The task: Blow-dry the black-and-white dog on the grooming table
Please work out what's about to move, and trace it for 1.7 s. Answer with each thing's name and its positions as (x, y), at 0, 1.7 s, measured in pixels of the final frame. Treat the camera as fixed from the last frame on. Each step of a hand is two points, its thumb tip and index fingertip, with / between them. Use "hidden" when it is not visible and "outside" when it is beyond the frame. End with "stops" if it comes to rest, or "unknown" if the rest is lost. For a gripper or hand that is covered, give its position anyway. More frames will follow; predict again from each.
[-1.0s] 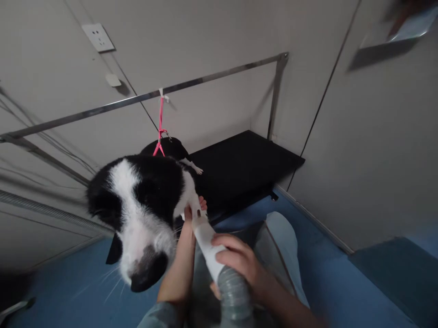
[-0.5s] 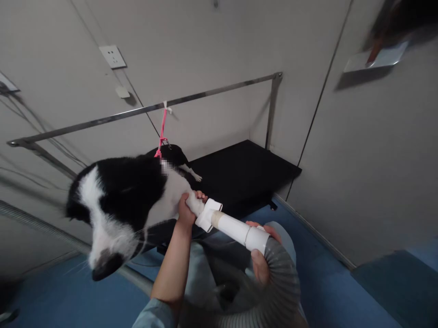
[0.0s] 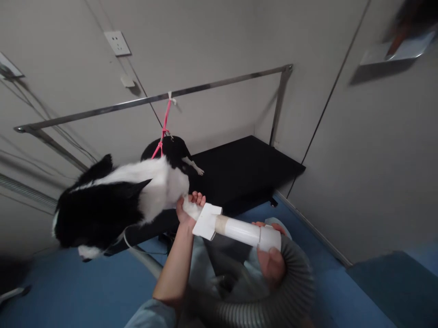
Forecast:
white dryer nozzle with grey hose: (238, 231) (217, 200)
right hand: (274, 246)/(276, 229) (237, 196)/(240, 192)

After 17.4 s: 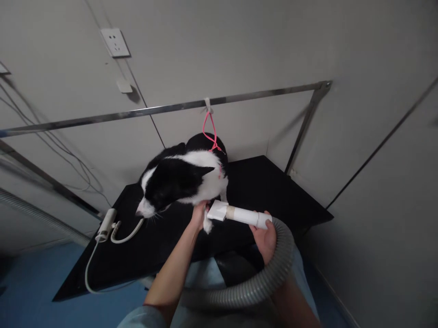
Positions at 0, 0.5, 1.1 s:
white dryer nozzle with grey hose: (243, 216) (239, 212) (242, 225)
left hand: (208, 200)/(208, 205) (211, 225)/(220, 238) (213, 219)/(214, 227)
right hand: (265, 219)/(265, 214) (261, 207)/(258, 207) (263, 216)/(259, 214)

